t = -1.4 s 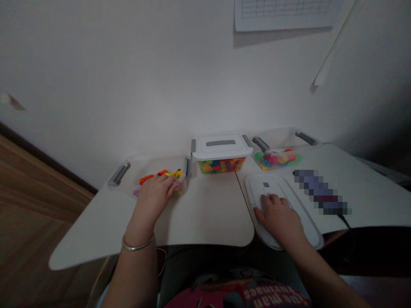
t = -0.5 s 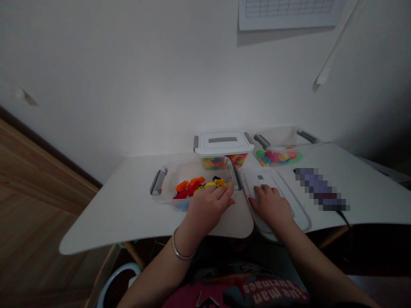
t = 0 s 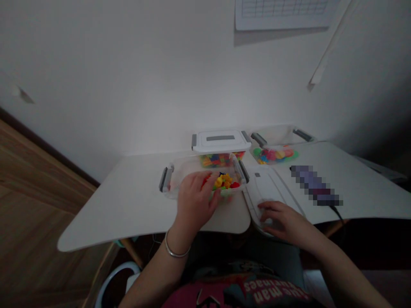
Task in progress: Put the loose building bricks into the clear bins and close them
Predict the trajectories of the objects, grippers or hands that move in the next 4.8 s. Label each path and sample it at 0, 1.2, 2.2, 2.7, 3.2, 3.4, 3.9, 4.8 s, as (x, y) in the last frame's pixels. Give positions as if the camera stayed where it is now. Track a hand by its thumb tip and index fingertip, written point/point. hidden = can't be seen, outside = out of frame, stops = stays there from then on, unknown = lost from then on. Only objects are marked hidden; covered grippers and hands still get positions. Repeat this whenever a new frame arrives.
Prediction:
clear bin of colorful building pieces: (204, 179) (206, 187) (207, 196) (207, 196) (207, 196) (207, 196) (207, 196) (207, 200)
white lid with gray handle: (272, 197) (270, 198) (298, 163) (245, 164) (211, 165) (210, 169) (210, 172) (206, 177)
left hand: (218, 189)/(218, 176) (176, 191)/(181, 182) (175, 189)/(178, 180) (169, 183)/(167, 170) unknown
right hand: (266, 224)/(263, 223) (263, 225)/(258, 223) (348, 173)/(331, 160) unknown

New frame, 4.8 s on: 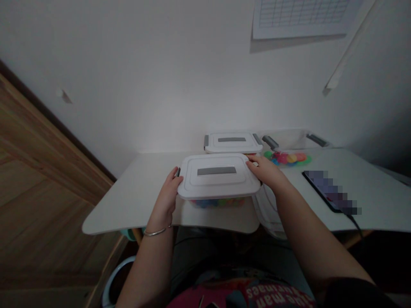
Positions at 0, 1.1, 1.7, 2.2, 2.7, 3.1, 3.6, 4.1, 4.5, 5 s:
clear bin of colorful building pieces: (218, 195) (218, 195) (218, 193) (193, 191) (172, 176) (174, 161) (179, 154) (179, 153) stops
white lid with gray handle: (218, 174) (217, 173) (217, 172) (192, 173) (169, 161) (171, 149) (178, 142) (177, 141) (164, 139) (164, 139)
white lid with gray handle: (272, 210) (272, 210) (272, 210) (272, 210) (272, 210) (272, 210) (281, 192) (282, 185) (275, 154) (236, 158)
left hand: (182, 176)/(178, 167) (187, 174)/(185, 162) (185, 174)/(186, 163) (205, 183)/(207, 173) (173, 170)/(173, 163) (175, 156)/(175, 151) (182, 148)/(182, 144) (193, 157)/(187, 147) (234, 172)/(237, 164) (203, 170)/(204, 166)

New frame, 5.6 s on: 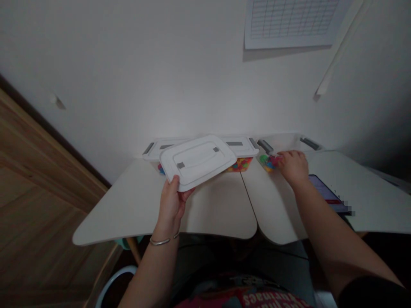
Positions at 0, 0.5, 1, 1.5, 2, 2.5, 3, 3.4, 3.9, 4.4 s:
white lid with gray handle: (198, 160) (192, 157) (186, 157) (182, 158) (173, 155) (179, 152) (213, 148) (240, 139) (241, 146) (222, 163)
clear bin of colorful round toys: (287, 153) (293, 156) (297, 161) (275, 183) (235, 185) (226, 187) stops
left hand: (178, 175)/(179, 169) (178, 176)/(175, 171) (175, 176)/(171, 172) (173, 177)/(169, 172) (165, 177)/(159, 170) (169, 174)/(164, 167) (187, 166)/(185, 160) (201, 181)/(196, 169) (188, 179)/(189, 170) (174, 169)/(190, 167)
right hand: (279, 159)/(279, 154) (282, 157)/(280, 157) (282, 163)/(276, 161) (254, 192)/(246, 191) (209, 202)/(204, 202) (215, 185)/(214, 172) (250, 147)/(248, 144) (268, 147)/(262, 145) (269, 150)/(264, 142) (254, 164)/(252, 164)

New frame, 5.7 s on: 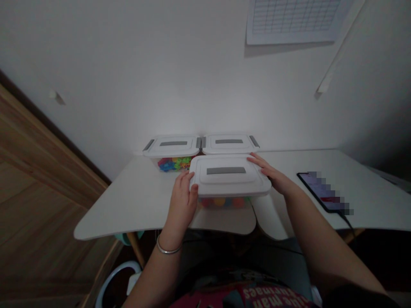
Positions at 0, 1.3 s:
left hand: (195, 184)/(195, 174) (197, 177)/(198, 164)

